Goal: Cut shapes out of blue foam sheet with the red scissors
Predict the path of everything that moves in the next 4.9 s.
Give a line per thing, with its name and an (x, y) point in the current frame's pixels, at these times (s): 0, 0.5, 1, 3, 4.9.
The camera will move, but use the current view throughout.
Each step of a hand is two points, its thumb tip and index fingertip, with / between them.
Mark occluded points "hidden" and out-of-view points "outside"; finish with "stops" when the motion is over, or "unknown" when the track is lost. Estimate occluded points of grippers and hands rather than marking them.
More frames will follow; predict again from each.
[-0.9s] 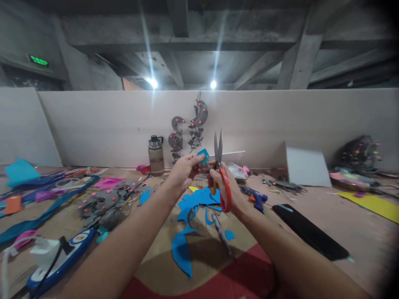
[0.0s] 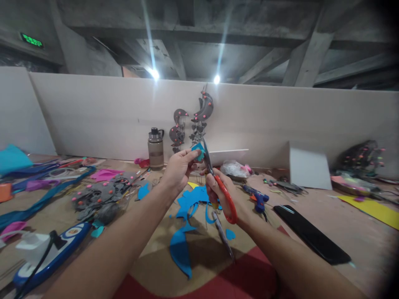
small blue foam piece: (198, 151) (197, 152) (197, 152) (192, 154) (207, 163)
left hand: (203, 151)/(197, 154) (204, 152)/(197, 155) (203, 152)/(196, 156) (197, 154)/(191, 156) (209, 163)/(201, 168)
right hand: (205, 174)/(209, 184) (205, 174)/(203, 179) (204, 176)/(203, 181) (200, 181)/(201, 186) unknown

